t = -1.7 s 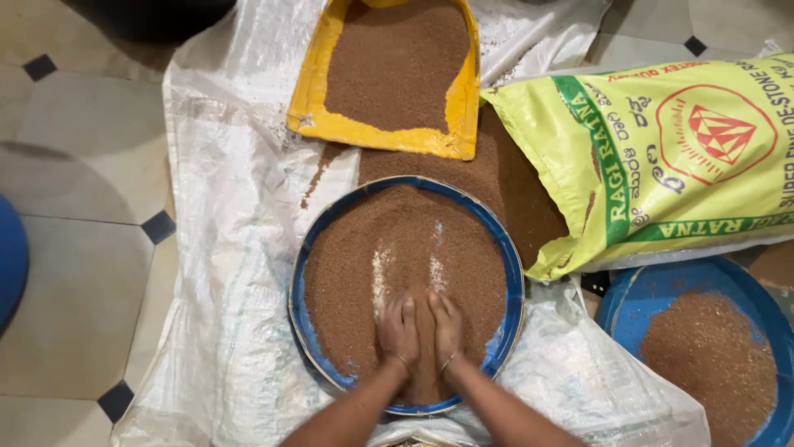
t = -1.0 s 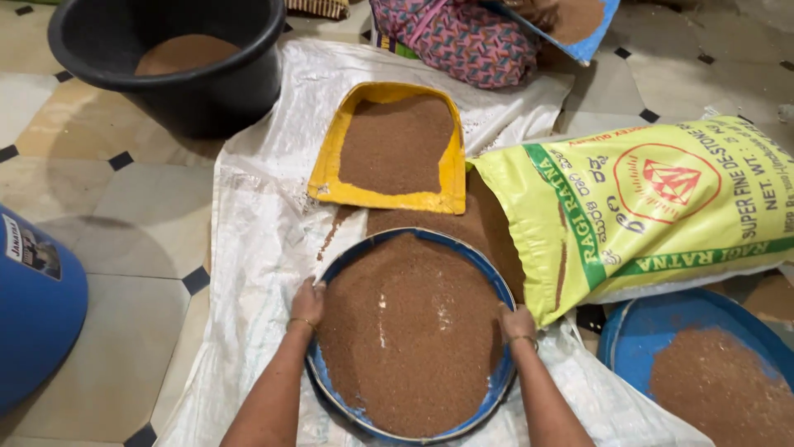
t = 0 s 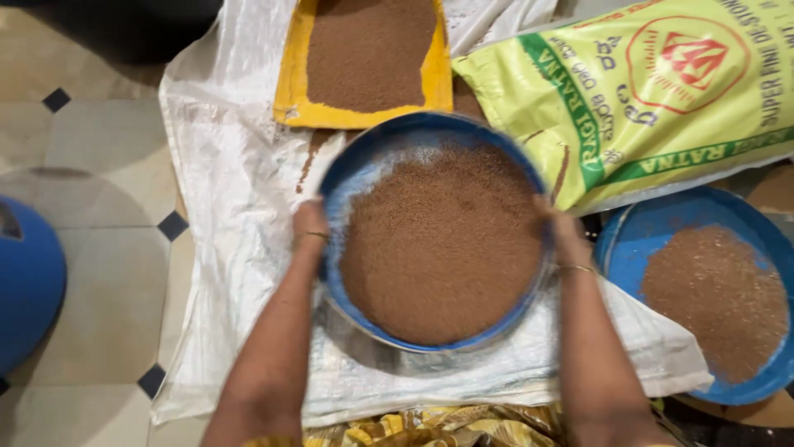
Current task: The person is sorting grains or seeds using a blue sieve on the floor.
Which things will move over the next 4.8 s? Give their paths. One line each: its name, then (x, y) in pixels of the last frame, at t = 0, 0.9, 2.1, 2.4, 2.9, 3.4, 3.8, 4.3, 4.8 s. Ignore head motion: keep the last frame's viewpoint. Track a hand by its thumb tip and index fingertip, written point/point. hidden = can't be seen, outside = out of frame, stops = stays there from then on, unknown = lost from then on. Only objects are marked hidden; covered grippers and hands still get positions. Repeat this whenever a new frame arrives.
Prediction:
round blue woven sieve: (435, 231) (411, 271) (411, 271) (415, 278) (446, 197) (451, 218) (426, 263) stops
left hand: (319, 206)/(319, 218) (394, 202)/(408, 197) (349, 137)/(335, 126) (308, 240)/(299, 233) (309, 181)/(313, 189) (324, 199)/(325, 203) (364, 229)/(353, 212) (417, 207)/(430, 204) (325, 224)/(313, 211)
right hand: (539, 212)/(529, 214) (440, 192)/(424, 192) (426, 144)/(443, 126) (505, 241)/(518, 240) (586, 173)/(571, 186) (556, 193)/(556, 200) (488, 212)/(492, 196) (455, 197)/(438, 198) (463, 240)/(465, 228)

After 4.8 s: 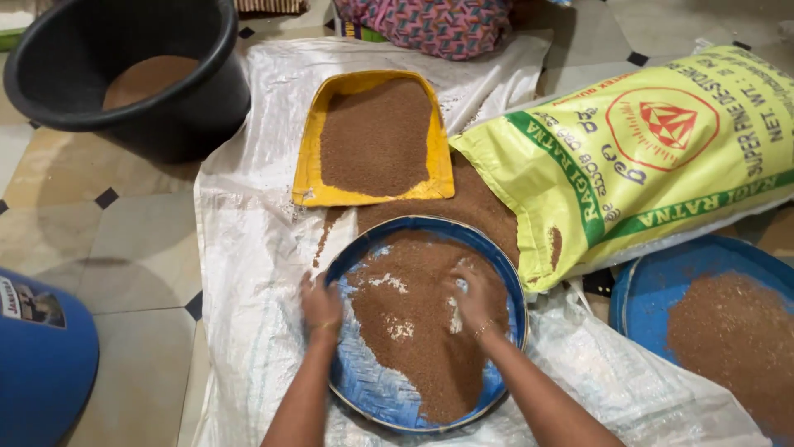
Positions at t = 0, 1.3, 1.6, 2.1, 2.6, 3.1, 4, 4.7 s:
round blue woven sieve: (419, 323) (369, 356) (389, 334) (399, 339) (429, 327) stops
left hand: (335, 279)/(325, 269) (246, 338)/(242, 324) (280, 325)/(278, 312) (281, 329)/(278, 323) (366, 223)/(361, 229) (359, 199)/(364, 195) (448, 206)/(450, 200) (453, 206)/(440, 192)
right hand: (452, 281)/(453, 270) (472, 338)/(466, 331) (506, 303)/(512, 295) (467, 256)/(475, 236) (524, 235)/(558, 222) (517, 227)/(533, 212) (484, 240)/(483, 214) (533, 218)/(561, 205)

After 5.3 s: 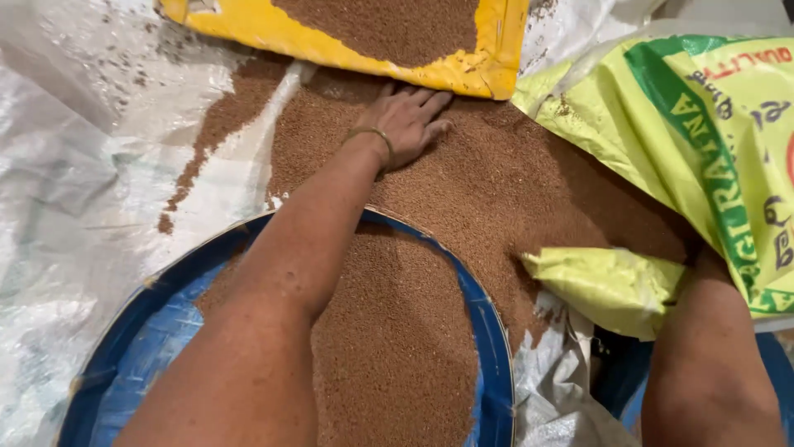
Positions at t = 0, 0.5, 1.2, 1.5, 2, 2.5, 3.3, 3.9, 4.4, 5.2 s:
left hand: (446, 121)/(445, 93) (453, 112)/(453, 87) (425, 117)/(429, 99) (437, 108)/(439, 89) (449, 103)/(450, 90) (442, 119)/(443, 103) (429, 191)/(407, 171) (534, 181)/(519, 173) (384, 154)/(383, 152) (335, 235)/(345, 208)
right hand: (573, 219)/(585, 212) (592, 206)/(600, 211) (562, 206)/(552, 208) (597, 116)/(613, 101) (543, 165)/(543, 150) (598, 250)/(628, 249) (433, 258)/(428, 256) (521, 227)/(545, 213) (456, 296)/(457, 302) (355, 294)/(376, 229)

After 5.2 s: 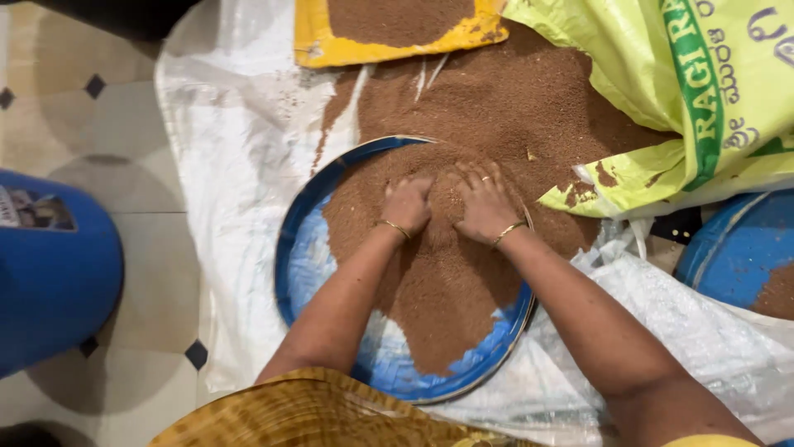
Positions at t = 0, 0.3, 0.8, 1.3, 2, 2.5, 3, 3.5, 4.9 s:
round blue woven sieve: (404, 269) (404, 269) (404, 269) (414, 241) (425, 219) (378, 264) (378, 291) (449, 285) (470, 206)
left hand: (430, 196)/(433, 179) (408, 225)/(412, 202) (404, 245)/(408, 219) (312, 185)/(307, 189) (308, 169)/(313, 186) (273, 205)/(277, 231) (269, 218)/(280, 233) (304, 231)/(313, 231) (302, 178)/(308, 192)
right hand: (451, 225)/(451, 179) (444, 256)/(441, 217) (424, 254)/(427, 222) (566, 201)/(568, 204) (597, 173)/(596, 167) (514, 213)/(512, 213) (538, 239)/(532, 236) (622, 235)/(613, 234) (641, 179)/(627, 187)

